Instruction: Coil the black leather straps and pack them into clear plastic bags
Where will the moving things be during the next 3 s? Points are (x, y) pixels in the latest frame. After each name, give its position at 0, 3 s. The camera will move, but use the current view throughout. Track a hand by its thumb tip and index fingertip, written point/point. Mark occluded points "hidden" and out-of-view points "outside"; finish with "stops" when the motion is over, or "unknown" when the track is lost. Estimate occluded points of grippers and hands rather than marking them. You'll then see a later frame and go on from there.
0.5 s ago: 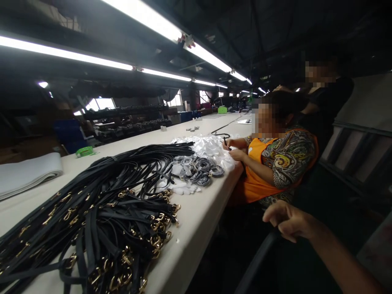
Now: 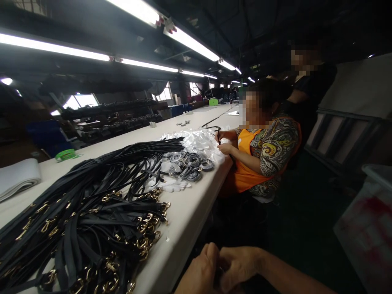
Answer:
black leather strap with gold clasps: (219, 270) (210, 156)
left hand: (220, 284)/(216, 265) (184, 220)/(193, 223)
right hand: (230, 293)/(210, 280) (195, 142)/(199, 146)

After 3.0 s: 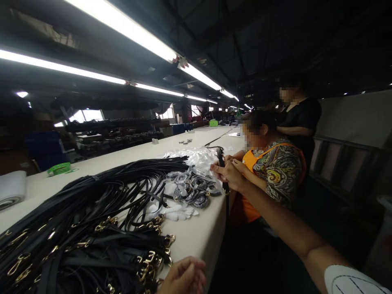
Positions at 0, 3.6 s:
left hand: (197, 265)/(206, 269) outside

